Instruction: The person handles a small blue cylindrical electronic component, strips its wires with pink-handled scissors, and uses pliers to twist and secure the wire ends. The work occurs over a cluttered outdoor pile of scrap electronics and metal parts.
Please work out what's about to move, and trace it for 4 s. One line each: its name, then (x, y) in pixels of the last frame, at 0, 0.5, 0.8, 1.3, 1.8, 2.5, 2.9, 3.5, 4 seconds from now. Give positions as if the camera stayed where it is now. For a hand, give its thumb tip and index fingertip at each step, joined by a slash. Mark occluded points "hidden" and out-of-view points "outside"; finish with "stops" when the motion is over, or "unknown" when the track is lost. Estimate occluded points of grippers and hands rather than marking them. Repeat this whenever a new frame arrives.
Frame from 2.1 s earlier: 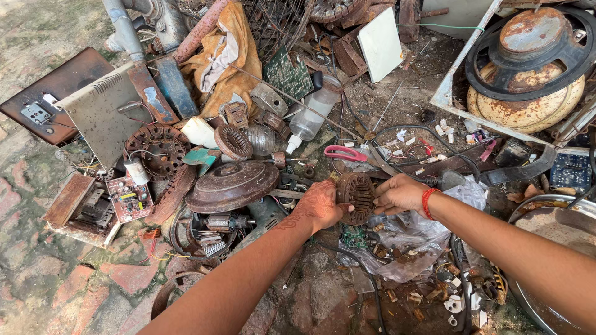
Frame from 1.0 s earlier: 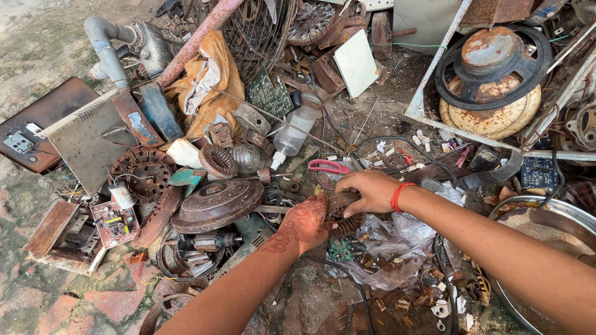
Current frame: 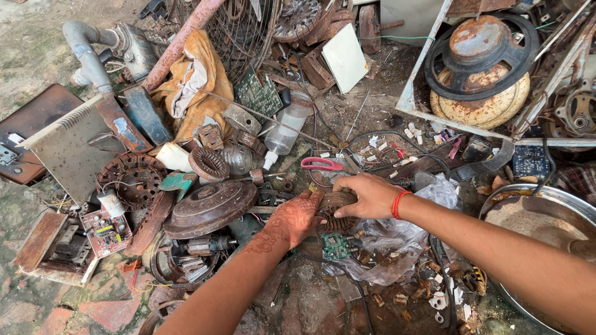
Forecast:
large rusty slotted stator ring: (336, 210) (470, 41) hidden hidden hidden hidden hidden hidden hidden
small rusty slotted stator ring: (209, 164) (209, 164) (209, 164) (209, 164) (206, 164) (201, 164) (205, 155) (327, 131) hidden
left hand: (325, 222)/(322, 191) (348, 174)/(338, 129) (336, 188)/(331, 156) (307, 163)/(299, 140) (201, 176)/(205, 147) (184, 199)/(174, 187) (181, 204)/(173, 200) (213, 173)/(209, 163) (251, 171)/(248, 161)
right hand: (339, 217)/(339, 194) (499, 45)/(489, 53) outside outside (276, 98)/(281, 98) (207, 185)/(211, 164) (208, 172)/(214, 158) (347, 124)/(342, 121) outside

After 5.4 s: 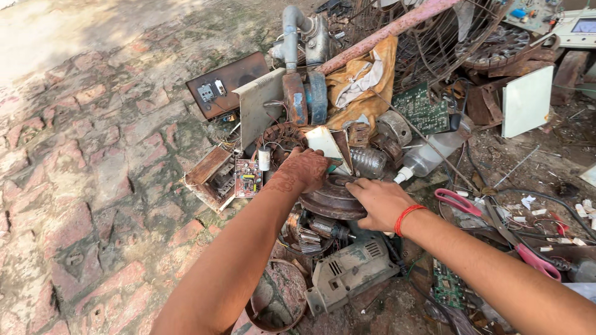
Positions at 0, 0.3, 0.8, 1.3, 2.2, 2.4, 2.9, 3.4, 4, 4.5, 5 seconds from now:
rusty round ceiling fan motor: (336, 197) (335, 195) (340, 186) (352, 174) (373, 175) (409, 174) (470, 205) (465, 205) (482, 206) stops
small blue component with wires: hidden hidden hidden hidden hidden hidden (467, 251) (467, 251) (467, 251) (467, 251) (496, 260)
left hand: (319, 177)/(328, 168) (339, 165)/(331, 168) (338, 211)/(327, 173) (338, 185)/(327, 172) (357, 166)/(351, 165) (389, 157)/(381, 155) (451, 194)/(442, 194) (467, 191)/(440, 188) (478, 192)/(491, 171) (475, 193)/(486, 171) (471, 194)/(487, 168)
right hand: (359, 227)/(350, 183) (370, 214)/(351, 179) (372, 202)/(350, 178) (384, 183)/(358, 163) (425, 169)/(410, 153) (471, 165)/(449, 153) (523, 197)/(503, 189) (503, 205)/(477, 173) (513, 202)/(489, 159) (478, 266)/(467, 240) (498, 268)/(501, 260)

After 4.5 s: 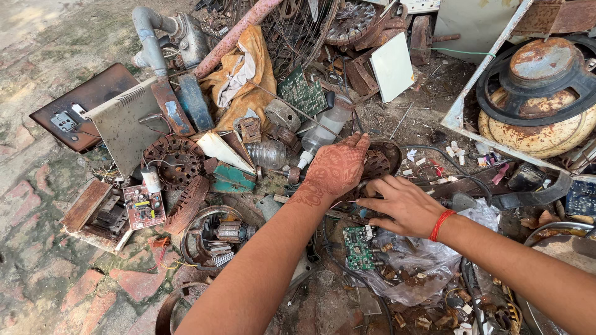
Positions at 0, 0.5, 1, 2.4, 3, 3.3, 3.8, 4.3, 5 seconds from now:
rusty round ceiling fan motor: (367, 169) (366, 166) (361, 163) (331, 161) stops
small blue component with wires: (363, 212) (387, 213) (379, 226) (348, 177) (339, 178) (326, 184) (338, 181) (333, 181) (335, 191)
left hand: (358, 159)/(363, 136) (355, 160)/(363, 134) (350, 154)/(353, 125) (348, 180)/(343, 178) (338, 178)/(336, 182) (325, 185)/(319, 186) (334, 191)/(330, 184) (336, 195)/(335, 169) (327, 207)/(336, 180)
right hand: (373, 224)/(360, 203) (388, 221)/(391, 212) (388, 234)/(377, 229) (357, 179)/(356, 175) (347, 179)/(345, 174) (337, 192)/(331, 180) (340, 187)/(338, 188) (341, 188)/(338, 189) (344, 194)/(339, 195)

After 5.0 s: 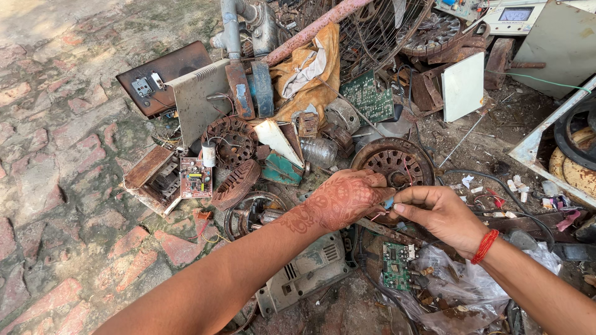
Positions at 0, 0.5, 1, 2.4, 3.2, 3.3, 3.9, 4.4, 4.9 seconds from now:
left hand: (380, 218)/(394, 192) (379, 213)/(387, 199) (367, 209)/(368, 204) (383, 219)/(384, 195) (391, 227)/(390, 198) (392, 230)/(390, 200) (396, 234)/(392, 206) (397, 227)/(392, 204) (396, 222)/(402, 194)
right hand: (398, 208)/(391, 208) (398, 211)/(391, 214) (389, 213)/(386, 211) (391, 208)/(386, 211) (400, 207)/(396, 213) (400, 206)/(397, 213) (403, 207)/(402, 215) (404, 211)/(403, 215) (410, 209)/(404, 212)

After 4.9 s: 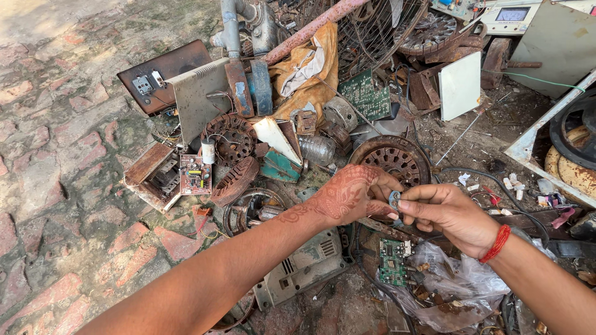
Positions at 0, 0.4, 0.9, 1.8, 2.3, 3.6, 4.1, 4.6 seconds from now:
small blue component with wires: (395, 199) (401, 190) (400, 186) (399, 187) (401, 183) (412, 190) (422, 191) (426, 193)
left hand: (392, 217)/(398, 190) (397, 205)/(398, 184) (402, 203)/(401, 182) (401, 200)/(400, 183) (396, 193)/(408, 166) (415, 217)/(418, 181) (427, 220)/(432, 185) (431, 220)/(437, 184)
right hand: (407, 205)/(401, 208) (414, 196)/(406, 198) (408, 195)/(400, 192) (407, 198)/(395, 194) (405, 194)/(405, 163) (417, 201)/(419, 192) (427, 202)/(432, 196) (431, 205)/(436, 198)

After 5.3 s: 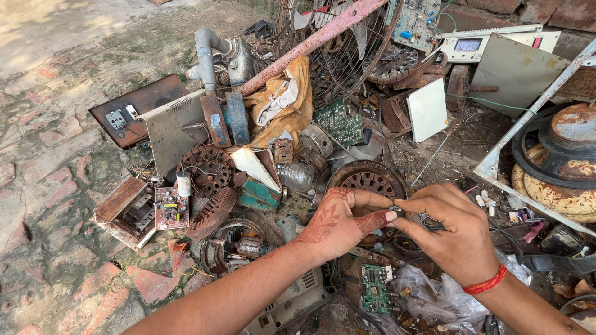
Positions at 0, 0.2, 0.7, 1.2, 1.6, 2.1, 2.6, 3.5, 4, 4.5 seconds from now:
left hand: (393, 219)/(390, 209) (387, 209)/(384, 205) (392, 212)/(391, 210) (387, 210)/(386, 209) (387, 209)/(391, 212) (393, 225)/(386, 215) (378, 224)/(376, 211) (382, 220)/(381, 223) (383, 221)/(381, 217) (387, 226)/(386, 222)
right hand: (394, 223)/(401, 204) (395, 223)/(399, 201) (410, 209)/(401, 205) (412, 209)/(401, 206) (409, 211)/(394, 209) (409, 208)/(397, 206) (405, 214)/(394, 204) (400, 219)/(392, 204) (398, 225)/(393, 214) (398, 224)/(394, 216)

